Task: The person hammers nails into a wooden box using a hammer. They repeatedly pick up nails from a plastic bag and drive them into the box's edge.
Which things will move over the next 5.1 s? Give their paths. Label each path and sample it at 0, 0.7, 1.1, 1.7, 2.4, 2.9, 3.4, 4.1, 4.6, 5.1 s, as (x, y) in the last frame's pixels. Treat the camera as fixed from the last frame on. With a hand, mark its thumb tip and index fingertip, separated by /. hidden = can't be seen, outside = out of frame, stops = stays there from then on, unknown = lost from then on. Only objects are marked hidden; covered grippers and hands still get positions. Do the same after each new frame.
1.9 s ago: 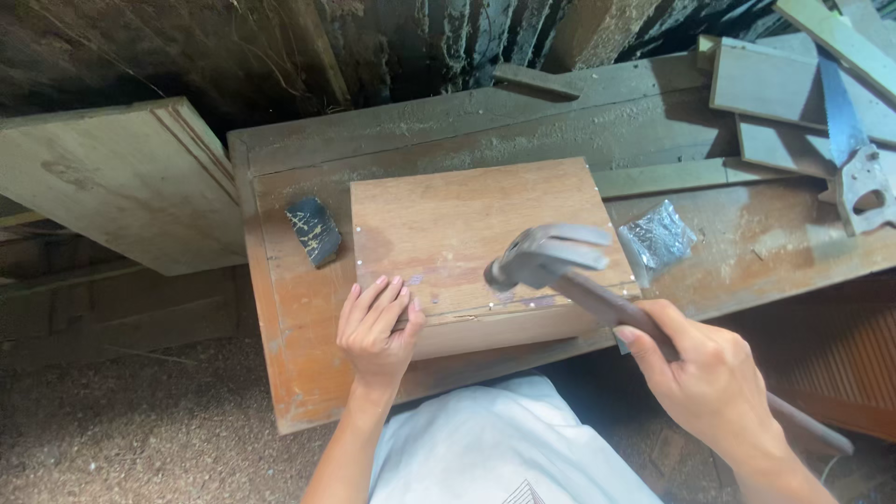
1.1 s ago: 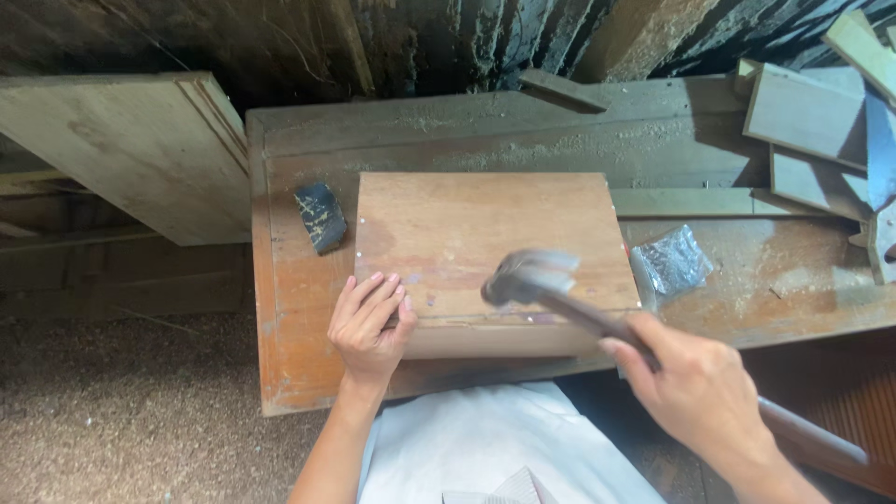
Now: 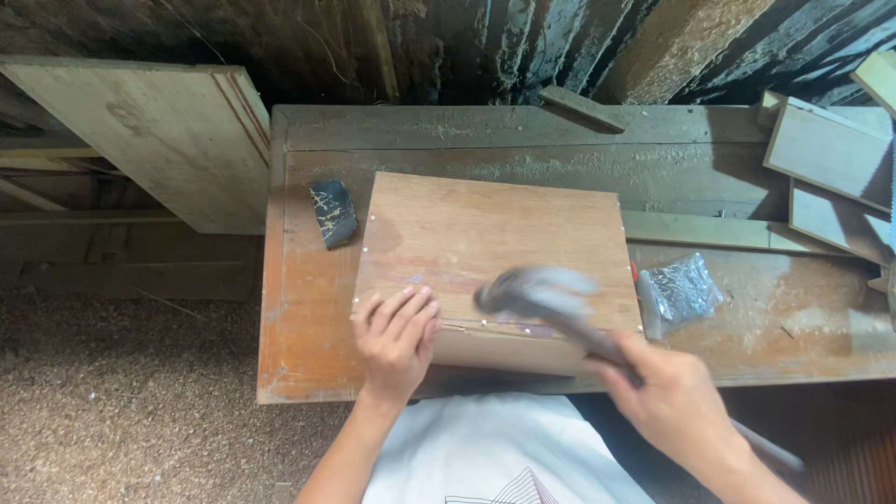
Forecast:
claw hammer with wooden handle: (585, 333) (595, 324) (584, 335) (604, 316) (581, 350) (576, 346) (587, 333) (576, 336) (561, 324) (565, 338)
left hand: (435, 316)/(433, 306) (432, 307)/(434, 301) (433, 308)/(433, 301) (431, 309)/(433, 302) (431, 309)/(433, 304) (431, 306)/(433, 300) (431, 309)/(431, 302) (433, 308)/(433, 303) (467, 340)/(445, 305) (457, 334)/(434, 301)
right hand: (593, 368)/(601, 342) (610, 355)/(628, 336) (602, 362)/(622, 338) (617, 349)/(626, 326) (590, 371)/(613, 353) (588, 367)/(604, 344) (605, 363)/(622, 349) (585, 357)/(599, 340) (574, 345)/(588, 330) (579, 367)/(594, 347)

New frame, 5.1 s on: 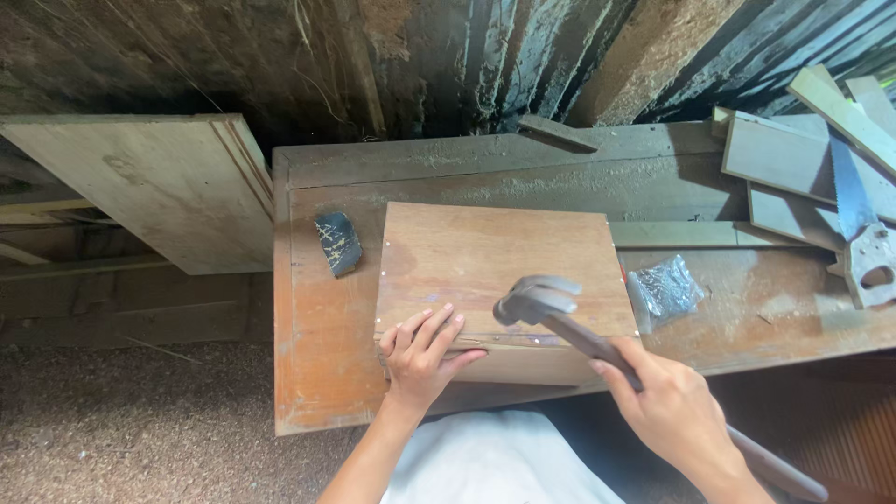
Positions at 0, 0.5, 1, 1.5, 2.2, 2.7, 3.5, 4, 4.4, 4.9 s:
claw hammer with wooden handle: (585, 343) (594, 342) (598, 341) (596, 344) (566, 363) (555, 360) (556, 319) (558, 307) (641, 313) (709, 285)
left hand: (481, 348)/(457, 319) (479, 348)/(453, 319) (480, 348)/(455, 320) (480, 349)/(456, 320) (479, 349)/(454, 320) (475, 348)/(451, 319) (477, 353)/(491, 337) (521, 364)/(535, 331) (546, 358)/(549, 330) (679, 347)/(679, 296)
right hand: (602, 369)/(613, 349) (606, 371)/(621, 351) (608, 369)/(619, 353) (607, 371)/(621, 358) (570, 383)/(588, 367) (562, 382)/(575, 369) (561, 341)/(576, 343) (572, 332)/(573, 337) (645, 333)/(645, 349) (720, 307)/(717, 319)

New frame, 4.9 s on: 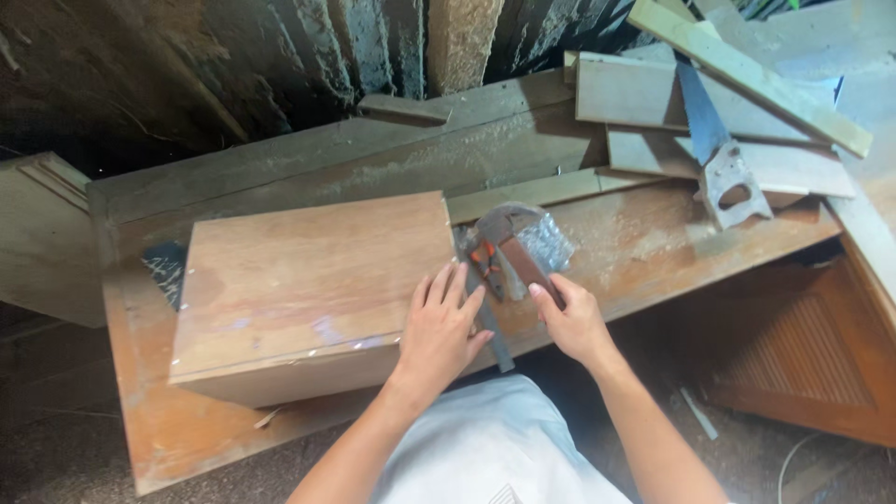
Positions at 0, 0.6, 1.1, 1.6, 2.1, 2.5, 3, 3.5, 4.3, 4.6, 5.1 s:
claw hammer with wooden handle: (525, 266) (612, 263) (622, 261) (623, 267) (623, 266) (623, 266) (624, 262) (570, 264) (406, 343) (404, 338) (412, 316)
plywood box: (315, 297) (315, 297) (315, 297) (315, 297) (315, 297) (315, 297) (315, 297) (315, 297) (315, 297) (345, 300) (331, 296)
small steel nail: hidden hidden hidden hidden hidden hidden (558, 249) (553, 287) (245, 362) (227, 362) (230, 369)
left hand: (489, 338)/(481, 287) (562, 277)/(558, 269) (553, 259)/(537, 223) (572, 261)/(570, 255) (541, 261)/(541, 258) (552, 256)/(554, 249) (561, 252)/(555, 252) (553, 289)/(549, 287) (243, 364)/(243, 367) (226, 364)/(227, 366) (227, 370)/(232, 372)
right hand: (534, 288)/(539, 299) (612, 279)/(615, 291) (621, 275)/(624, 287) (617, 277)/(618, 290) (619, 277)/(622, 289) (620, 278)/(623, 290) (623, 277)/(624, 285) (575, 290)/(575, 293) (402, 383)/(415, 373) (399, 369)/(414, 358) (407, 342)/(418, 331)

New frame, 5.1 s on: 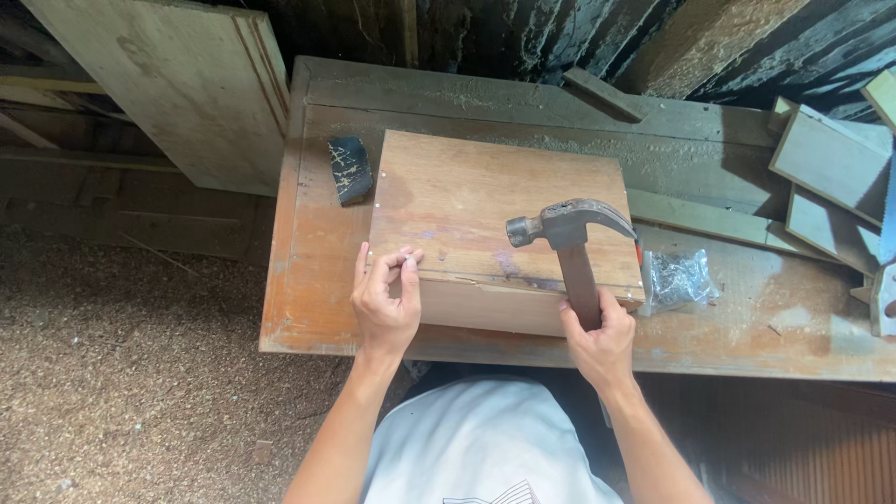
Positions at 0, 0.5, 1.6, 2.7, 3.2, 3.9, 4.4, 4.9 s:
claw hammer with wooden handle: (578, 280) (610, 263) (577, 282) stops
plywood box: (504, 231) (522, 231) (530, 227) stops
small steel nail: (412, 259) (460, 279) (495, 278) (498, 275) (490, 276) stops
left hand: (411, 259)/(411, 263) (460, 278)/(458, 281) (494, 281)/(495, 274) (495, 281)/(496, 268) (486, 279)/(490, 265) stops
right hand: (565, 302)/(577, 297) (595, 281)/(607, 280) (569, 308)/(583, 293) stops

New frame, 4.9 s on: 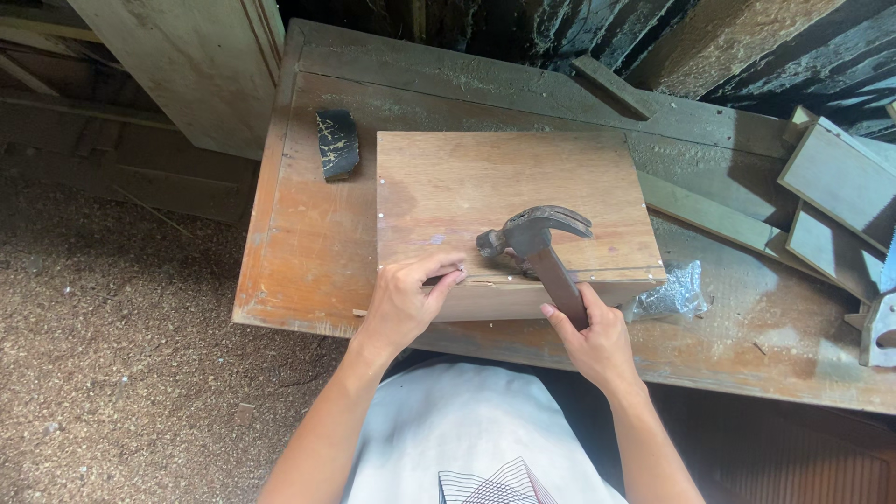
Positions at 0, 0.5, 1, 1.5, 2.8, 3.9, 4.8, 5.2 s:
claw hammer with wooden handle: (557, 281) (555, 281) (556, 279) (559, 278) (553, 286) (562, 283) (596, 273) (556, 291)
left hand: (460, 273)/(460, 256) (462, 273)/(460, 265) (460, 273)/(455, 269) (460, 276)/(455, 270) (456, 278)/(450, 272) (393, 255)/(403, 245) stops
right hand: (545, 307)/(563, 300) (544, 308)/(562, 296) (546, 307)/(565, 297) (551, 306)/(570, 292) (555, 311)/(576, 294) (560, 308)/(585, 298) (593, 305)/(618, 289) (549, 311)/(570, 293)

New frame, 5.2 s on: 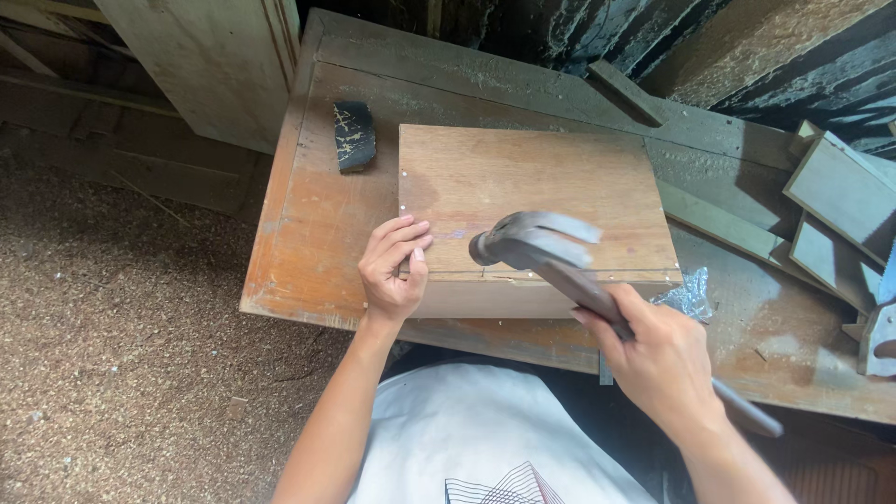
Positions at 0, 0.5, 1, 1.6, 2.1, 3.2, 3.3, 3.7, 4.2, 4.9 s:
claw hammer with wooden handle: (585, 291) (608, 263) (614, 266) (603, 257) (590, 244) (542, 203) (542, 201) (579, 236) (604, 240) (598, 233)
left hand: (417, 248)/(429, 240) (417, 247)/(427, 237) (418, 249)/(428, 238) (421, 247)/(426, 238) (476, 287)/(456, 248) (436, 269)/(429, 242) stops
right hand: (578, 311)/(599, 294) (604, 290)/(625, 276) (607, 289)/(622, 277) (607, 285)/(625, 272) (588, 263)/(599, 272) (541, 206)/(550, 202) (541, 211)/(570, 208) (595, 254)/(612, 240) (612, 265)/(630, 243) (601, 260)/(607, 237)

